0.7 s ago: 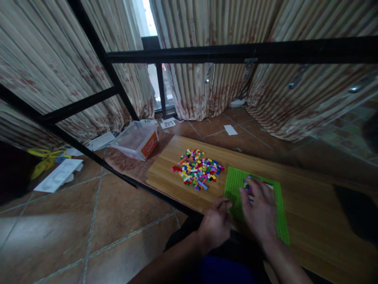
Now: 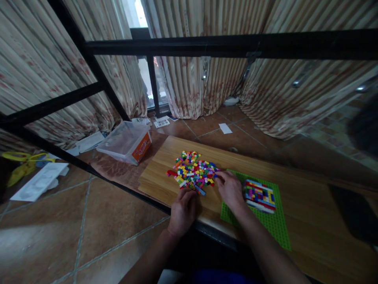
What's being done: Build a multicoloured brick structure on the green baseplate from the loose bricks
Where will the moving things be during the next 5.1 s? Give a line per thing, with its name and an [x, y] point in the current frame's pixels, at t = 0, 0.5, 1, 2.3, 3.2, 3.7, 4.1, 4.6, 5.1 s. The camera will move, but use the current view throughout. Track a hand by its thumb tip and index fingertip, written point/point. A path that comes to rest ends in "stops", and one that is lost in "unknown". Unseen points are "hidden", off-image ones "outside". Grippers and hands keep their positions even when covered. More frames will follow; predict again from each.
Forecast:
small blue-violet brick: [216, 176] [223, 186] [269, 228] [268, 206] [263, 205] hidden hidden hidden hidden
small yellow brick: hidden hidden hidden hidden hidden hidden hidden [213, 183] [249, 221]
right hand: [218, 178]/[214, 175] [224, 189]/[218, 182] [266, 229]/[264, 225] [272, 209]/[267, 206] [264, 205]/[271, 199] [265, 208]/[262, 202] [217, 185]/[210, 179] [214, 185]/[208, 184] [253, 222]/[246, 217]

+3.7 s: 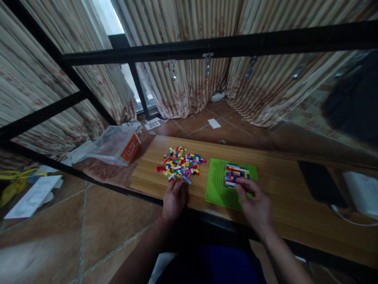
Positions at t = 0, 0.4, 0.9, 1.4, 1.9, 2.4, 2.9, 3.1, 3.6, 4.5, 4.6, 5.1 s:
multicoloured brick structure: [237, 175] [237, 175] [237, 175] [237, 175] [237, 175] [237, 175] [237, 175] [237, 175] [235, 175] [228, 179] stops
small yellow brick: hidden hidden [198, 173] [226, 199] [248, 186] [248, 186] [247, 186] hidden hidden hidden hidden hidden
right hand: [238, 186]/[237, 182] [201, 174]/[194, 170] [198, 174]/[194, 174] [229, 200]/[225, 197] [252, 187]/[250, 187] [249, 185]/[251, 184] [248, 185]/[252, 185] [249, 185]/[252, 183] [222, 177]/[244, 165] [233, 189]/[220, 165] [229, 188]/[218, 165] [199, 156]/[200, 157]

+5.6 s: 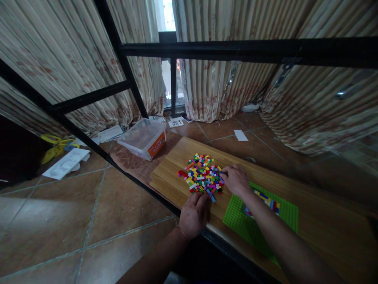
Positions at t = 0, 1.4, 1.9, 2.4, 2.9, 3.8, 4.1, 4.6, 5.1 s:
small purple brick: [223, 173] [283, 222] [272, 220] [269, 218] [271, 220] [271, 219] [271, 219] hidden hidden
right hand: [222, 174]/[222, 173] [286, 227]/[281, 223] [275, 223]/[273, 222] [274, 222]/[272, 222] [275, 223]/[272, 221] [272, 225]/[271, 216] [268, 227]/[271, 216] [275, 233]/[271, 218] [222, 196]/[218, 191]

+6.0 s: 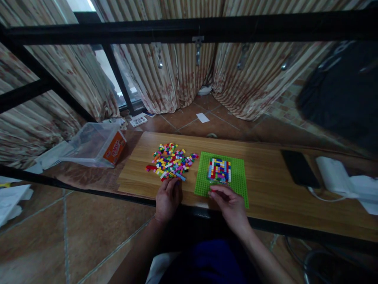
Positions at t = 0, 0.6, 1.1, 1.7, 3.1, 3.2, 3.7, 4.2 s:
small pink brick: [210, 189] [227, 174] [225, 171] [227, 173] hidden hidden hidden hidden
small white brick: hidden hidden hidden hidden hidden hidden [185, 169] [195, 178]
right hand: [212, 192]/[210, 189] [230, 178]/[225, 175] [228, 175]/[224, 170] [227, 174]/[225, 167] [203, 179]/[197, 177] [194, 177]/[188, 176] [186, 173]/[182, 172] [197, 182]/[193, 174]

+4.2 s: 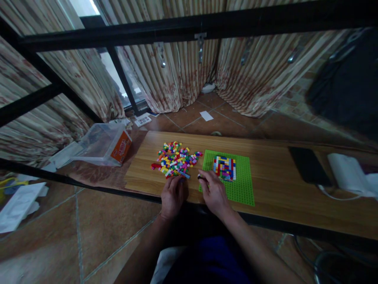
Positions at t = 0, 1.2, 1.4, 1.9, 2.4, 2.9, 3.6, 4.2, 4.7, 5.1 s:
small white brick: [199, 175] [223, 190] [237, 175] [230, 175] [230, 176] [232, 174] [232, 174] [231, 175] hidden hidden
left hand: [182, 183]/[184, 177] [208, 197]/[209, 198] [197, 188]/[198, 188] [196, 188]/[198, 188] [196, 188]/[198, 188] [196, 188]/[198, 188] [196, 188]/[197, 188] [196, 188]/[197, 187] [210, 199]/[209, 199] [215, 203]/[215, 201]
right hand: [202, 180]/[197, 172] [225, 190]/[222, 190] [238, 177]/[233, 176] [231, 174]/[229, 179] [231, 176]/[233, 175] [232, 172]/[233, 172] [231, 172]/[233, 172] [230, 173]/[231, 172] [216, 201]/[213, 197] [221, 200]/[217, 198]

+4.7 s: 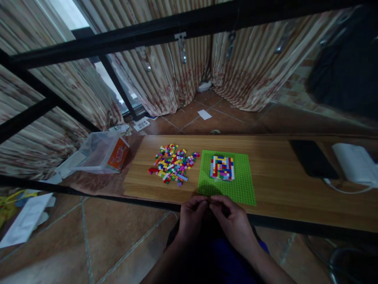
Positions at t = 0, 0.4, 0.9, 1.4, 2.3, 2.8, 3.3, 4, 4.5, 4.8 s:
small lilac brick: hidden hidden [180, 184] [180, 184] [180, 184] hidden hidden hidden [198, 191] [223, 209]
left hand: [208, 201]/[208, 201] [213, 205]/[214, 203] [210, 196]/[213, 178] [212, 192]/[222, 175] [220, 193]/[224, 175] [185, 188]/[176, 180] [178, 185]/[179, 181] [179, 184]/[181, 184] [197, 192]/[199, 192] [224, 208]/[223, 210]
right hand: [214, 204]/[211, 200] [219, 202]/[216, 200] [226, 178]/[224, 176] [224, 175]/[226, 174] [232, 182]/[233, 177] [239, 197]/[236, 194] [243, 201]/[239, 199] [240, 200]/[236, 199] [231, 206]/[226, 201] [226, 211]/[218, 207]

